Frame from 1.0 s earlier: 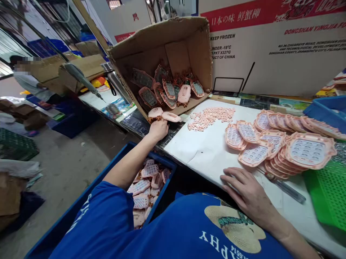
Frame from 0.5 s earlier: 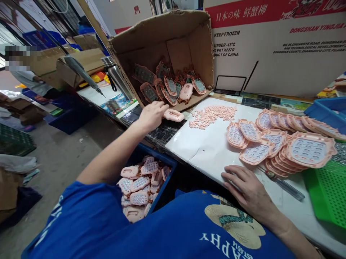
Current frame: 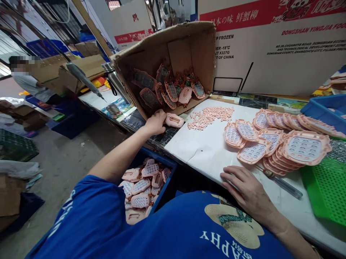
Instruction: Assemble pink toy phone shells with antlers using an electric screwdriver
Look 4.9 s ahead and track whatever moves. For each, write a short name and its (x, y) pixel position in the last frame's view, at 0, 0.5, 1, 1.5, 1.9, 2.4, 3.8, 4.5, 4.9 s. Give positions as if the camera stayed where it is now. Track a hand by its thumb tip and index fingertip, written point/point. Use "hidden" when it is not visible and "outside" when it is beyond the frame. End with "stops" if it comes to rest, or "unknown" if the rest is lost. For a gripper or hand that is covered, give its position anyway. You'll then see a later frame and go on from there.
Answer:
pink toy phone shell with brown antlers: (158, 114) (158, 114) (158, 114) (160, 115) (158, 114) (206, 135) (243, 125) (235, 153) (242, 157)
open brown cardboard box: (167, 66) (167, 72) (166, 67) (163, 68) (156, 75) stops
left hand: (162, 127)/(166, 115) (162, 126)/(165, 114) (163, 126)/(165, 114) (163, 122)/(165, 114) (161, 119)/(164, 113) (198, 132)/(200, 124) (224, 135)/(223, 135) (232, 158)/(238, 151) (242, 169)/(246, 165)
right hand: (225, 181)/(222, 176) (226, 182)/(221, 178) (226, 182)/(221, 177) (226, 182)/(221, 177) (225, 181)/(221, 177) (240, 169)/(237, 155) (235, 128)/(248, 122) (233, 169)/(237, 143) (236, 175)/(246, 150)

